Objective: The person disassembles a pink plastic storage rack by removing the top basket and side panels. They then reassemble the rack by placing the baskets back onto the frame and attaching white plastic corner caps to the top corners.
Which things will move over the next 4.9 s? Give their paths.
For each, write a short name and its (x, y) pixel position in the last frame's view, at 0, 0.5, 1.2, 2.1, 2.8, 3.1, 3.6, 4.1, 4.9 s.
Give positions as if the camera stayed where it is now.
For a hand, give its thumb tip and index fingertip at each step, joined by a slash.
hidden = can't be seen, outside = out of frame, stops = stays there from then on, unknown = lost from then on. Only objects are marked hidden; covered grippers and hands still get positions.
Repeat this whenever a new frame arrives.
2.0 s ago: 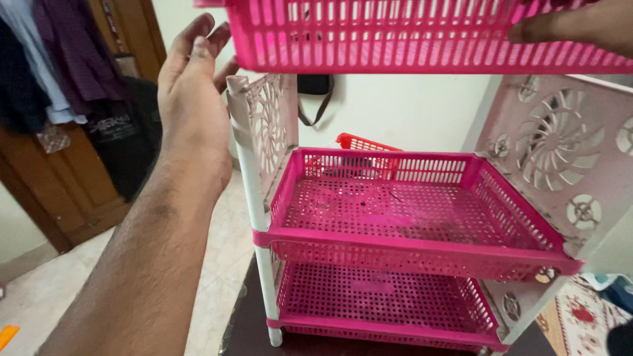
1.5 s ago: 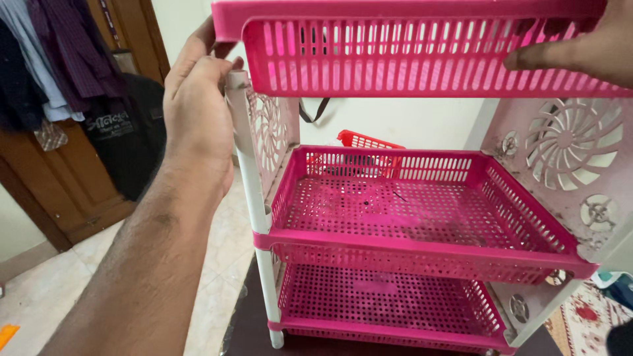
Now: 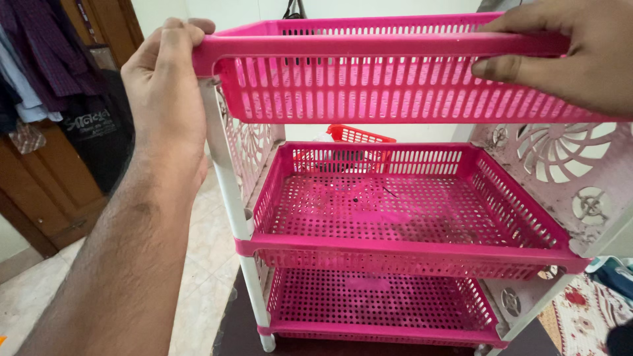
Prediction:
pink perforated plastic basket: (410, 71) (412, 76) (398, 86) (393, 99) (363, 106) (351, 92) (355, 91) (345, 95) (341, 95)
left hand: (188, 38)/(214, 43) (170, 32)/(202, 37) (166, 86)/(202, 49) (182, 85)/(237, 95) (206, 52)/(266, 83) (206, 51)/(279, 73) (209, 50)/(276, 78) (214, 45)/(275, 72) (217, 53)/(266, 73)
right hand: (482, 73)/(480, 50) (367, 85)/(385, 23) (211, 130)/(224, 51) (223, 106)/(235, 60) (216, 115)/(223, 53) (222, 110)/(238, 56) (214, 115)/(237, 66) (207, 104)/(234, 74) (207, 119)/(230, 76)

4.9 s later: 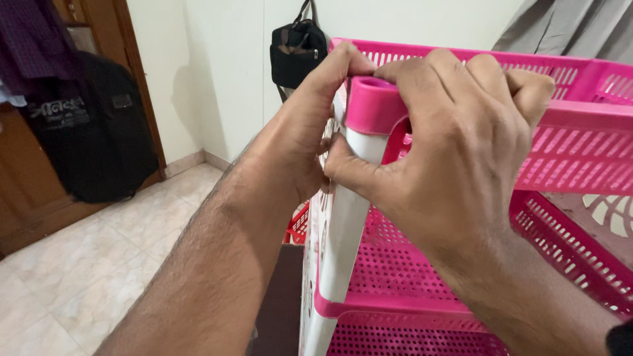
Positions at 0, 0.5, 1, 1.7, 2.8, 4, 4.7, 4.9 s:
pink perforated plastic basket: (549, 129) (558, 121) (389, 113) (366, 112) (365, 110) (393, 96) (412, 106) (412, 106)
left hand: (360, 61)/(386, 85) (350, 53)/(330, 66) outside outside outside (618, 165)/(609, 70) outside/(601, 77) (564, 170)/(525, 129)
right hand: (341, 142)/(394, 94) (381, 159)/(468, 49) outside outside outside outside outside (632, 256)/outside

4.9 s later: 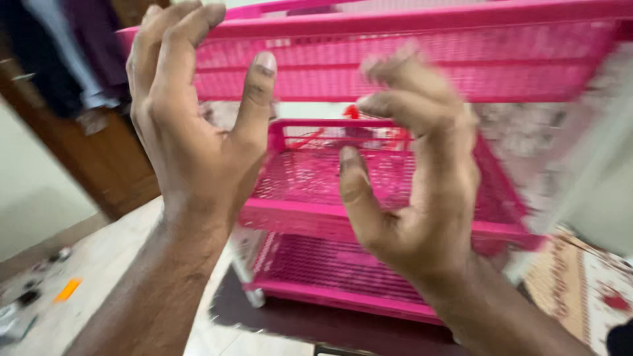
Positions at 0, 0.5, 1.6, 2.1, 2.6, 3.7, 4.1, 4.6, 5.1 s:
pink perforated plastic basket: (366, 51) (366, 51) (366, 51) (366, 51) (406, 12) (443, 11) (455, 12) (452, 31) (461, 49)
left hand: (268, 59)/(220, 25) (4, 175)/(30, 175) (260, 107)/(269, 104) (266, 54)/(297, 64) (260, 16)/(311, 30) (280, 1)/(324, 22) (285, 4)/(327, 23) (289, 12)/(307, 31) (276, 5)/(314, 26)
right hand: (359, 136)/(372, 101) (34, 212)/(26, 198) (213, 91)/(212, 79) (253, 19)/outside (274, 42)/(295, 17) (271, 33)/(297, 16) (272, 34)/(298, 21) (269, 59)/(291, 41) (249, 38)/(255, 1)

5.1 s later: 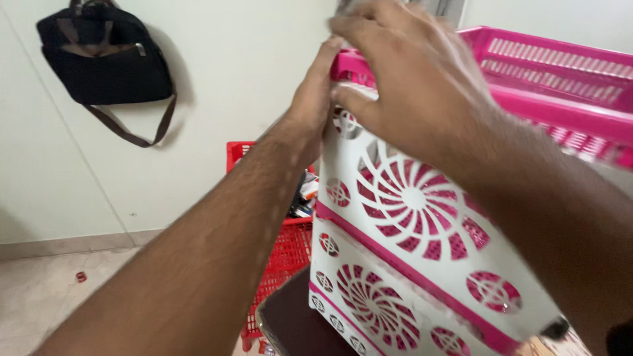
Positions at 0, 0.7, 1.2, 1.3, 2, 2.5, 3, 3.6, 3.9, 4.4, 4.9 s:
pink perforated plastic basket: (539, 84) (617, 125) (617, 125) (617, 125) (617, 125) (617, 125) (479, 107) (470, 114) (473, 115) (472, 116) (475, 124)
left hand: (336, 40)/(370, 68) outside/(621, 190) outside outside outside/(609, 37) (561, 35)/(507, 39) (466, 18)/(426, 38) (454, 28)/(426, 53) (454, 29)/(429, 53) (454, 28)/(427, 51) (460, 23)/(422, 47)
right hand: (342, 99)/(346, 36) outside outside outside outside (494, 39)/(465, 36) (459, 55)/(430, 56) (458, 55)/(429, 55) (460, 54)/(429, 55) (461, 53)/(429, 55) (461, 38)/(423, 48)

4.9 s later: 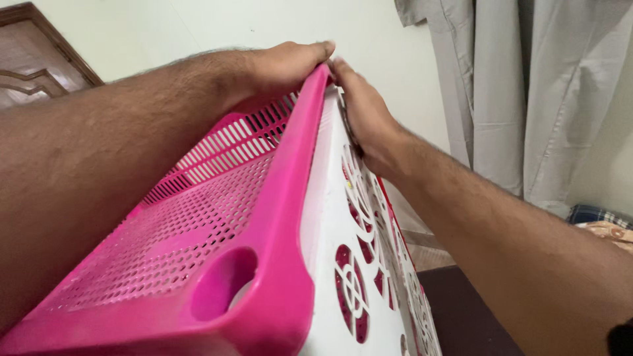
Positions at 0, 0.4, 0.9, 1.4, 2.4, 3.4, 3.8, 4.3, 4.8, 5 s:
pink perforated plastic basket: (188, 232) (185, 241) (172, 249) (154, 250) (122, 212) outside hidden hidden outside outside
pink and white tiered storage rack: (346, 331) (346, 331) (346, 331) (346, 331) outside outside outside outside outside hidden
left hand: (327, 40)/(324, 72) (327, 44)/(340, 94) (321, 69)/(318, 100) (311, 62)/(325, 93) outside unknown
right hand: (340, 60)/(315, 76) (329, 49)/(303, 92) (310, 65)/(299, 99) (307, 58)/(302, 91) (394, 36)/(388, 74) (166, 127)/(182, 150) outside outside outside outside

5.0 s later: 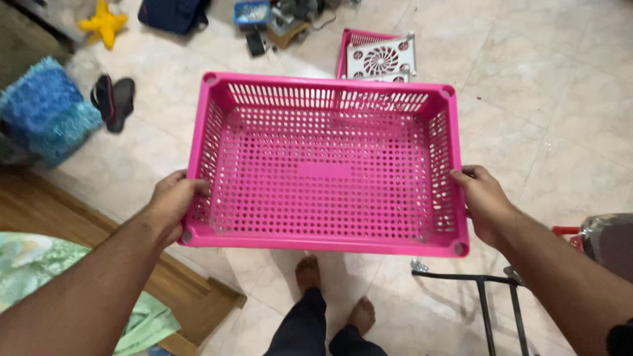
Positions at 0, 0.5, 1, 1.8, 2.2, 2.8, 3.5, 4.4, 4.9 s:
pink perforated plastic basket: (324, 165) (321, 158) (306, 145) (220, 148) stops
white side panel with fan cutouts: (381, 78) (381, 78) (381, 78) (381, 78) (381, 78) (366, 47) (362, 26) outside (249, 66)
left hand: (208, 189)/(210, 177) (246, 186)/(237, 170) (256, 183)/(249, 176) (256, 141)/(222, 140) (347, 75)/(334, 76) (346, 88)/(342, 97) (344, 84)/(340, 93) (271, 34)/(276, 47) (251, 99)/(244, 91)
right hand: (453, 170)/(451, 170) (412, 136)/(406, 137) (390, 94)/(397, 90) (394, 102)/(397, 104) (395, 82)/(397, 87) (399, 94)/(394, 80) (388, 78)/(385, 73) (327, 91)/(319, 82) (327, 140)/(318, 133)

